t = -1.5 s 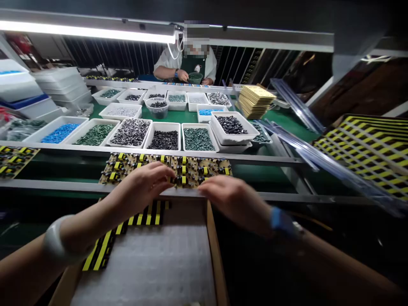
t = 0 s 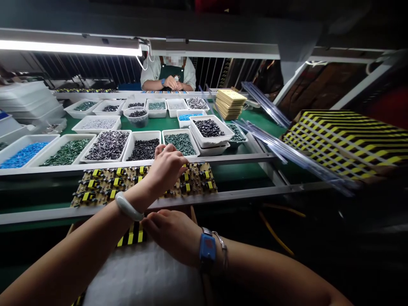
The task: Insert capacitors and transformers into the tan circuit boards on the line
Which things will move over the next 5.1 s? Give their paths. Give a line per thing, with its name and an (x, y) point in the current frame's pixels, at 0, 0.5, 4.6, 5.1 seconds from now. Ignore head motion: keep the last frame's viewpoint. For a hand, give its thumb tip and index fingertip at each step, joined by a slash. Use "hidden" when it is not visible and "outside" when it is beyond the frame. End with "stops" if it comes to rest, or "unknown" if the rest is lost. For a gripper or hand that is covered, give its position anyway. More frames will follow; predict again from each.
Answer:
cardboard box of yellow transformers: (140, 270) (140, 270) hidden (318, 114)

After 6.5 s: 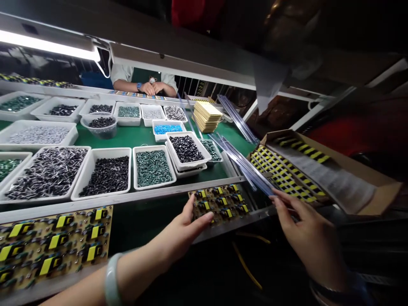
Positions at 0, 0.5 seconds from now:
circuit board with yellow transformers: (220, 204) (212, 208)
left hand: (210, 212)/(195, 192) (113, 264)/(109, 220)
right hand: (275, 201)/(270, 192) (159, 218)/(158, 206)

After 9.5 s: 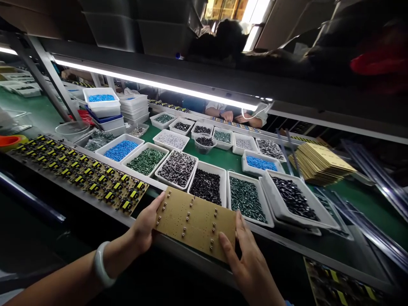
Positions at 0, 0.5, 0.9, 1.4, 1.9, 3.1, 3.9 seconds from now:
bare tan circuit board: (196, 223) (197, 223) (226, 225) (247, 255) (250, 261) (244, 255) (246, 260)
bare tan circuit board: hidden (192, 246) (185, 229) (182, 222) (178, 222) (178, 221) (177, 216)
left hand: (167, 194)/(180, 197) (167, 190)/(183, 199) (178, 200)/(184, 202) (167, 204)/(174, 201) (163, 205)/(169, 201) (163, 200)/(156, 188) (142, 220)/(136, 190)
right hand: (223, 234)/(236, 212) (232, 220)/(229, 208) (253, 237)/(248, 227) (274, 269)/(275, 254) (279, 265)/(279, 257) (278, 265)/(271, 247) (247, 238)/(242, 236)

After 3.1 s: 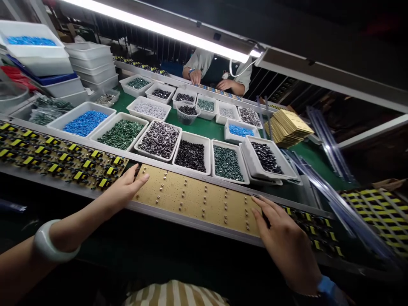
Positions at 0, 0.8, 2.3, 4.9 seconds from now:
bare tan circuit board: (229, 209) (232, 212) (192, 220) hidden
bare tan circuit board: (167, 190) (159, 184) stops
left hand: (149, 173)/(140, 162) (125, 195)/(113, 164) (118, 211)/(132, 214) unknown
right hand: (256, 211)/(250, 199) (231, 195)/(227, 194) (124, 213)/(118, 211) unknown

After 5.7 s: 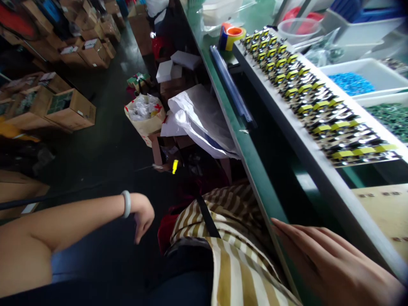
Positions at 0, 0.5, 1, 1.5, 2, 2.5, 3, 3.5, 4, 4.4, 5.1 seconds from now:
black cord with metal clip: (159, 167) (169, 188) (177, 200) (178, 179) (169, 186) (172, 179) (182, 180) (176, 174) (223, 129) (304, 104) hidden
left hand: (145, 237)/(149, 227) (167, 183)/(169, 186) (180, 185)/(178, 190) (172, 179)/(178, 183) (161, 162)/(175, 168) (162, 132)/(179, 132) (186, 164)/(193, 156) (164, 128)/(171, 127) (160, 140)/(159, 138) (225, 130)/(227, 122) (280, 142)/(268, 138)
right hand: (290, 248)/(270, 223) (184, 227)/(181, 210) (167, 228)/(168, 224) (177, 190)/(175, 183) (195, 181)/(189, 179) (165, 203)/(162, 198) (177, 196)/(177, 196) (175, 232)/(166, 206) (323, 102)/(297, 105) unknown

